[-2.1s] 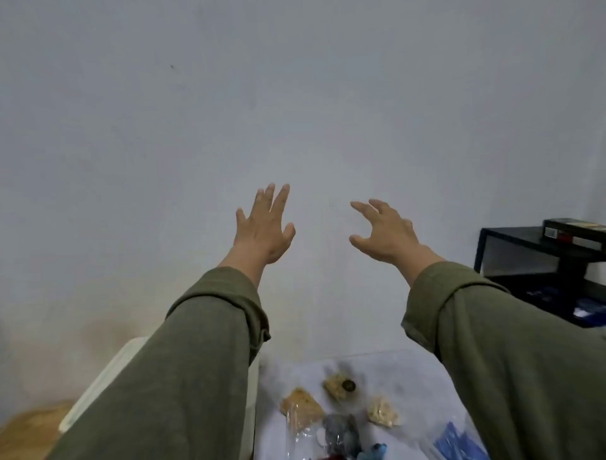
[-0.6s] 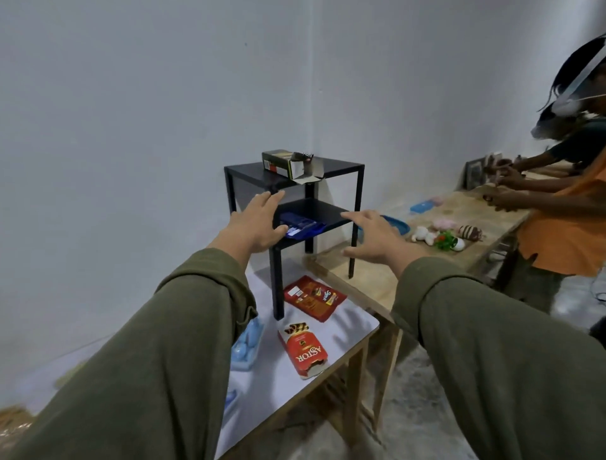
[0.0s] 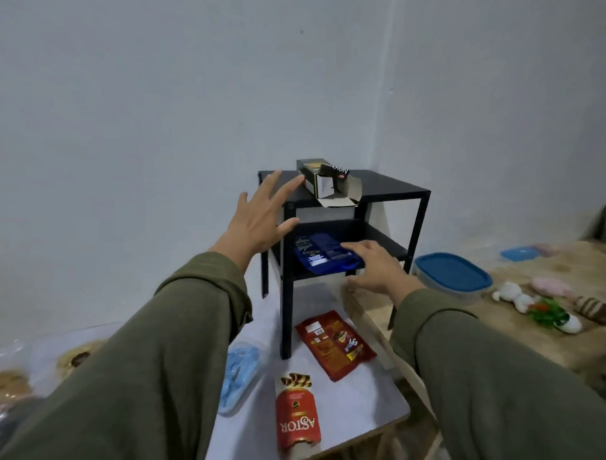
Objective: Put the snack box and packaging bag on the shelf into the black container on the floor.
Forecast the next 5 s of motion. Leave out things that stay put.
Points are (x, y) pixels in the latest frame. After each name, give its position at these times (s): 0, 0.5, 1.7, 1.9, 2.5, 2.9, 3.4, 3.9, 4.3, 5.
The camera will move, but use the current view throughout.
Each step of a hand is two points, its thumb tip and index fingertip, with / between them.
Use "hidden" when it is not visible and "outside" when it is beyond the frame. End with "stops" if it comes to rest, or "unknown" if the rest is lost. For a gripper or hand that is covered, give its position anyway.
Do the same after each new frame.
black Nextar snack box: (322, 178) (322, 178) (271, 196) (227, 266) outside hidden hidden hidden hidden hidden
blue Kalpa snack pouch: (325, 253) (325, 253) (314, 271) (286, 296) outside outside hidden hidden hidden hidden
left hand: (298, 216)/(299, 172) (334, 218)/(331, 166) (278, 217)/(284, 204) (204, 242)/(215, 229) outside unknown
right hand: (343, 279)/(342, 241) (348, 277)/(335, 244) (336, 284)/(324, 273) (312, 298)/(303, 289) outside unknown

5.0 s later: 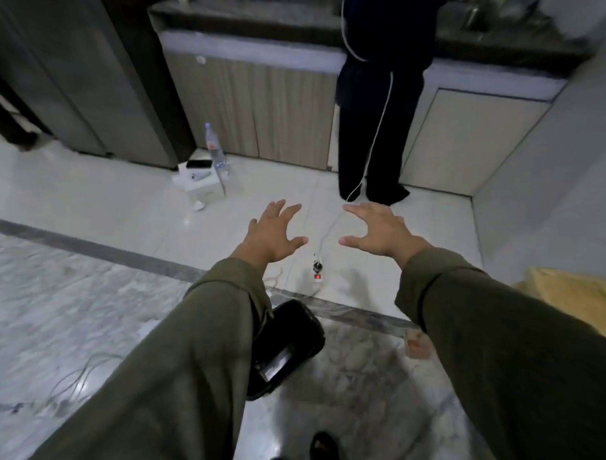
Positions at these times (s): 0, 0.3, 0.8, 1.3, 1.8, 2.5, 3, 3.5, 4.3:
left hand: (306, 235)/(296, 201) (403, 182)/(402, 138) outside unknown
right hand: (339, 238)/(345, 202) (449, 199)/(467, 156) outside unknown

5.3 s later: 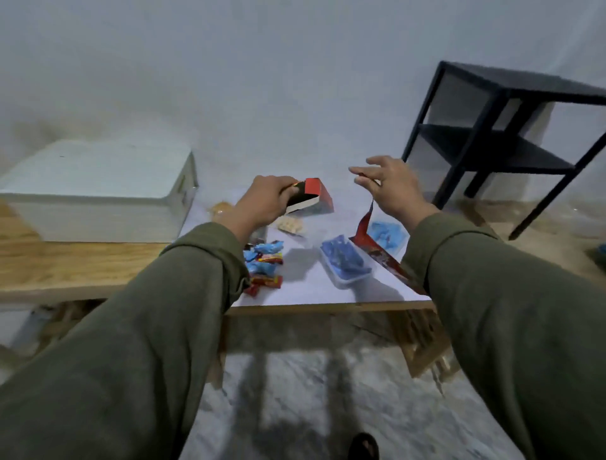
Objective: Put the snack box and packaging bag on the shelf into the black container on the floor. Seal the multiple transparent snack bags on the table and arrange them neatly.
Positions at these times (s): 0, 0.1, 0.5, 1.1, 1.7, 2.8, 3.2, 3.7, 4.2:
red Astor snack box: (310, 195) (275, 191) (120, 194) outside outside outside outside outside hidden
dark red Share It snack pouch: (382, 252) (358, 243) (178, 208) outside outside outside hidden hidden hidden
left hand: (292, 187)/(296, 191) (255, 182)/(262, 181) (86, 187)/(92, 178) outside outside outside outside unknown
right hand: (356, 176)/(351, 168) (318, 167)/(313, 160) (147, 156)/(141, 150) outside outside outside outside outside outside

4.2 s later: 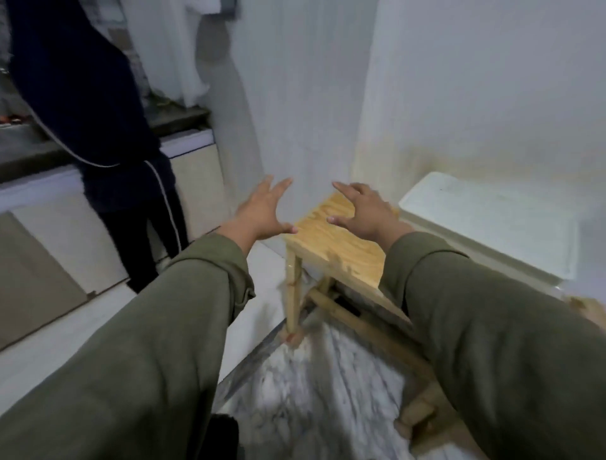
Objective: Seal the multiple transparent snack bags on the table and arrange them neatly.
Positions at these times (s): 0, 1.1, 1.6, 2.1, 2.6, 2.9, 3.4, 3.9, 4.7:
left hand: (295, 230)/(287, 176) outside outside outside outside outside outside outside outside
right hand: (328, 215)/(334, 179) outside outside outside outside outside outside outside outside

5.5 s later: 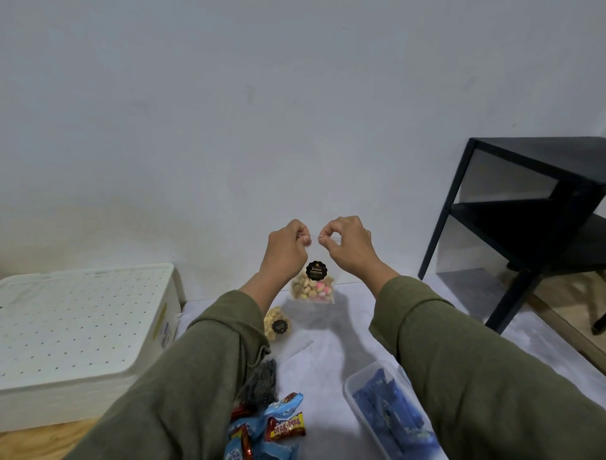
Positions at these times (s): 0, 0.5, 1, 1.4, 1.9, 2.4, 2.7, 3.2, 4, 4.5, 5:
clear bag of pastel round snacks: (313, 279) (315, 278) (321, 269) (326, 274) (328, 279) (333, 277) (333, 279) (333, 272) (322, 265) stops
left hand: (298, 237)/(307, 238) (309, 238)/(311, 241) (321, 236)/(321, 238) (325, 234)/(325, 237) (329, 236)/(330, 239) (326, 239)/(332, 241) (325, 239)/(332, 241) (321, 234)/(326, 239) (322, 232)/(322, 233) (320, 228)/(324, 218) (324, 229)/(323, 219)
right hand: (321, 236)/(320, 239) (324, 238)/(323, 241) (328, 232)/(326, 233) (333, 234)/(332, 236) (338, 239)/(337, 242) (346, 240)/(343, 242) (343, 240)/(343, 242) (343, 235)/(341, 233) (331, 232)/(333, 236) (337, 226)/(334, 231) (338, 233)/(337, 237)

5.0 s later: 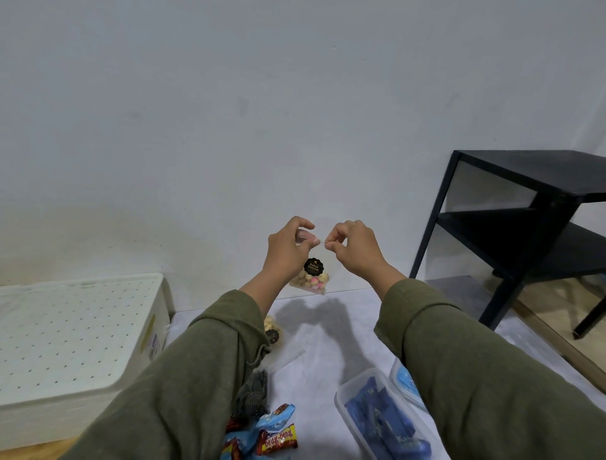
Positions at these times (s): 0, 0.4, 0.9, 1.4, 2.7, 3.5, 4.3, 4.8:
clear bag of pastel round snacks: (312, 271) (311, 275) (306, 276) (313, 281) (311, 272) (313, 281) (353, 280) (353, 280)
left hand: (315, 238)/(314, 228) (313, 239)/(311, 235) (315, 239)/(311, 236) (317, 239)/(310, 231) (316, 242)/(306, 225) (298, 240)/(289, 221) (338, 265)/(345, 254) (339, 271)/(342, 262)
right hand: (329, 242)/(327, 246) (322, 244)/(328, 248) (319, 238)/(326, 248) (322, 236)/(323, 244) (324, 241)/(319, 233) (333, 240)/(315, 224) (360, 264)/(355, 259) (361, 268)/(355, 262)

